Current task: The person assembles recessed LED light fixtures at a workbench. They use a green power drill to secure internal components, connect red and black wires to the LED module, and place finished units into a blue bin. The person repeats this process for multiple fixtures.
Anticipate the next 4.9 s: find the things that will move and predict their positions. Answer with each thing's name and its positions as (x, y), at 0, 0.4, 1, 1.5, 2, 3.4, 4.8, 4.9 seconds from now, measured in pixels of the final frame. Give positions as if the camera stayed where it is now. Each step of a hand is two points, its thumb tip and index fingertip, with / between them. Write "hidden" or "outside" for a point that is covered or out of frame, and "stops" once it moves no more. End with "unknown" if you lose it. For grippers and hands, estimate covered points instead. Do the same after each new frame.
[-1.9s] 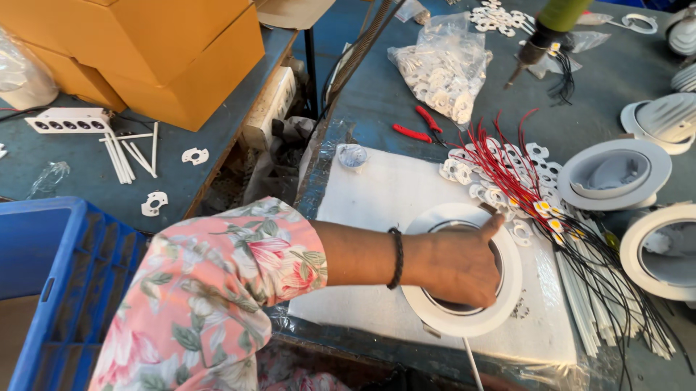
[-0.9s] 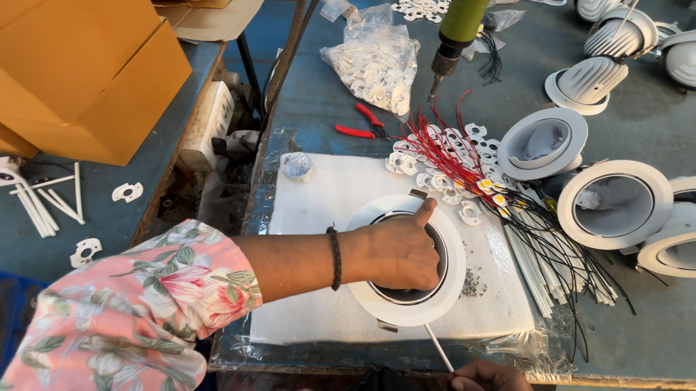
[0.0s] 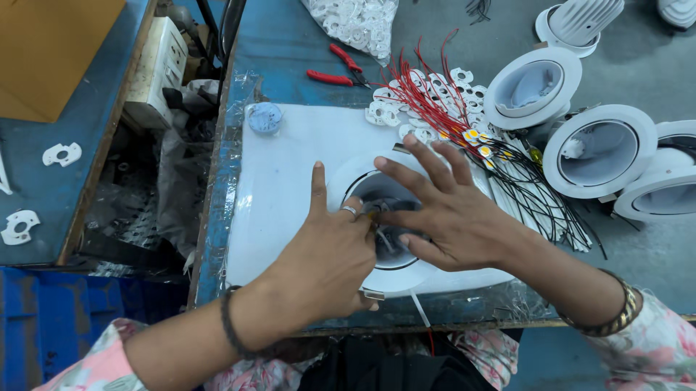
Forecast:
white round downlight housing: (386, 226) (388, 223) (396, 224) (395, 220) (387, 226) (379, 231) (343, 203) (348, 200)
left hand: (365, 310)/(343, 251) (355, 275)/(353, 256) (358, 275)/(352, 264) (356, 277)/(353, 264) (355, 274)/(356, 257) (355, 280)/(353, 264) (330, 269)/(348, 235) (336, 263)/(353, 233)
right hand: (401, 242)/(379, 221) (404, 236)/(383, 219) (409, 235)/(385, 219) (406, 224)/(374, 200) (396, 233)/(374, 202) (395, 248)/(380, 226) (435, 210)/(432, 201) (435, 215)/(431, 205)

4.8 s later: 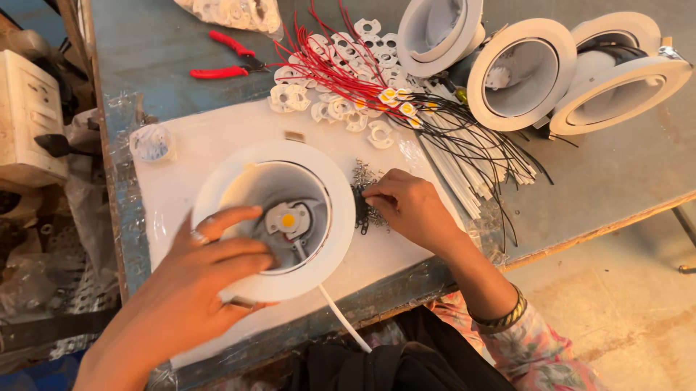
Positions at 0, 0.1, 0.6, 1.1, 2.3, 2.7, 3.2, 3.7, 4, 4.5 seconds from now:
white round downlight housing: (274, 220) (277, 217) (303, 236) (289, 255) stops
left hand: (261, 309)/(268, 269) (264, 303)/(272, 267) (304, 344)/(308, 273) (422, 327)/(423, 333) (416, 295)/(415, 312) (418, 290)/(420, 303) (425, 290)/(426, 303) (421, 291)/(422, 304) (424, 290)/(423, 304) (435, 304)/(433, 304)
right hand: (372, 202)/(366, 194) (373, 207)/(366, 198) (375, 211)/(372, 197) (429, 271)/(432, 268) (404, 180)/(403, 171) (382, 176)/(380, 170) (450, 292)/(448, 282) (450, 302)/(446, 290) (449, 309)/(445, 293) (463, 275)/(460, 262)

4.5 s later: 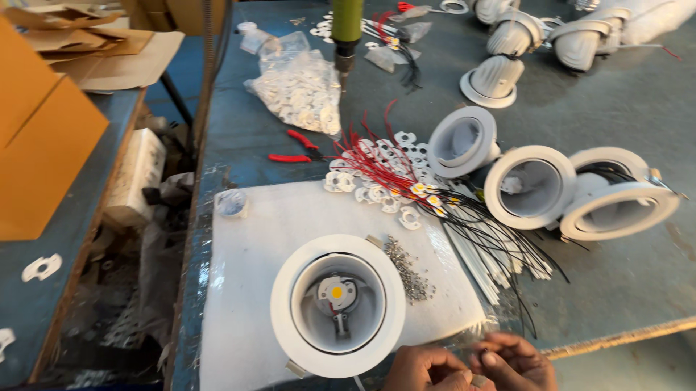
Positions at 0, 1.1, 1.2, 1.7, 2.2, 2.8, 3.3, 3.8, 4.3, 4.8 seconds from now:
small screw with washer: hidden outside outside (368, 339) (370, 339) (367, 335) (398, 337) (402, 340) (397, 338) (392, 318)
left hand: (465, 373)/(462, 375) outside outside (356, 350)/(358, 337) (357, 347)/(361, 335) (358, 341)/(356, 331) (390, 343)/(387, 333) (395, 350)/(395, 339) (389, 350)/(387, 336) (377, 339)/(375, 320)
right hand: (492, 357)/(489, 342) (486, 309)/(484, 293) (465, 281)/(463, 269) (423, 254)/(425, 250) (424, 251)/(417, 245) (423, 250)/(424, 247) (403, 344)/(409, 335) (407, 346)/(414, 338) (407, 343)/(406, 332) (407, 312)/(402, 304)

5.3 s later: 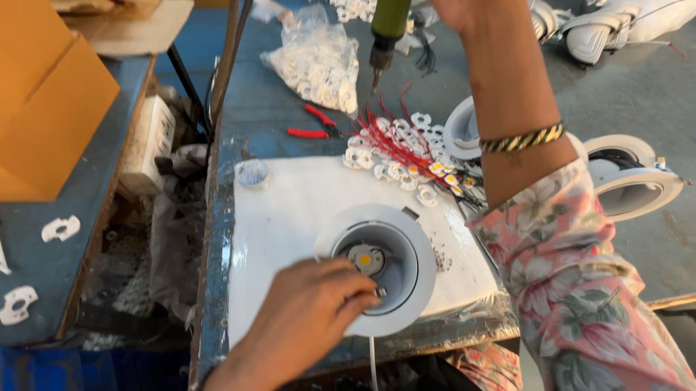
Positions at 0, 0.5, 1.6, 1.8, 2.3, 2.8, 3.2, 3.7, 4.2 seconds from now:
white round downlight housing: (375, 269) (394, 270) (388, 275) stops
green power drill: hidden hidden (540, 188) (508, 124) hidden hidden hidden (428, 108) (428, 108)
small screw with washer: (381, 292) hidden (391, 280) (369, 257) (382, 236) (380, 235) (379, 236) (403, 273) (408, 280)
left hand: (375, 304)/(369, 295) (377, 281)/(367, 296) (375, 288)/(376, 273) (360, 267)/(363, 250) (371, 242)/(372, 234) (370, 240)/(371, 235) (371, 241)/(369, 239) (388, 284)/(381, 271) (399, 291)/(394, 275)

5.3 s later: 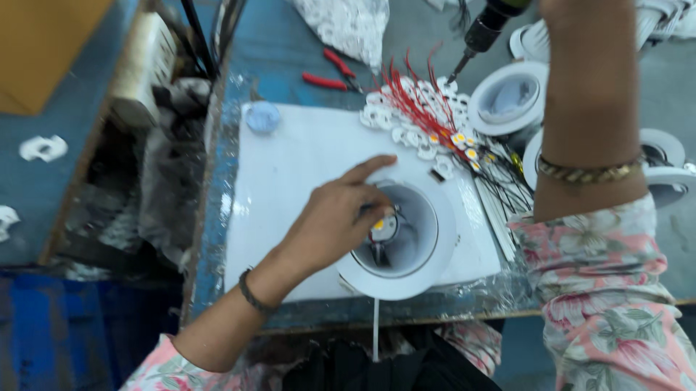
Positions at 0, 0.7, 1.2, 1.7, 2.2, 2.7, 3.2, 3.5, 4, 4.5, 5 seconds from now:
white round downlight housing: (394, 236) (401, 231) (404, 229) (404, 225) stops
green power drill: hidden (529, 170) (553, 184) (555, 188) (544, 189) (540, 181) (539, 186) (539, 191) (546, 195) (539, 205) (538, 228)
left hand: (386, 215)/(384, 211) (385, 241)/(378, 251) (386, 238)/(383, 244) (387, 236)/(383, 243) (388, 237)/(383, 244) (389, 237)/(384, 244) (390, 236)/(383, 243) (390, 237)/(385, 242) (390, 236)/(385, 241) stops

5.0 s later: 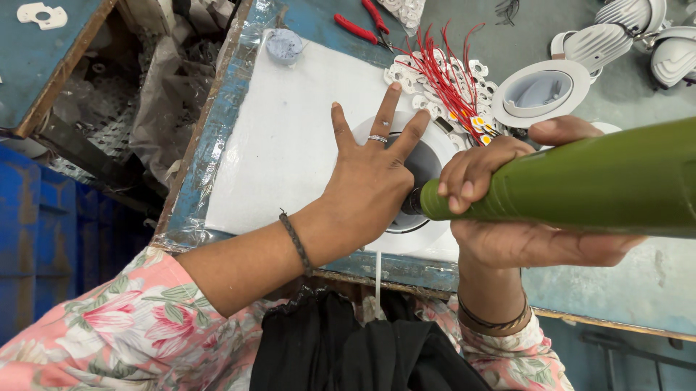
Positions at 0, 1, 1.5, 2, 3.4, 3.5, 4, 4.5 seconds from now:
green power drill: (576, 187) (606, 164) (582, 178) (578, 178) (583, 187) (580, 186) (576, 188) (569, 211)
left hand: (392, 195)/(388, 195) (383, 284)/(363, 225) (386, 274)/(370, 229) (388, 272)/(371, 235) (395, 274)/(372, 234) (396, 274)/(373, 233) (398, 269)/(372, 232) (391, 260)/(377, 228)
right hand: (657, 259)/(540, 139) outside/(590, 126) outside/(578, 142) (692, 247)/(573, 140) outside/(585, 146) (693, 258)/(578, 149) (678, 266)/(565, 151) (633, 281)/(544, 166)

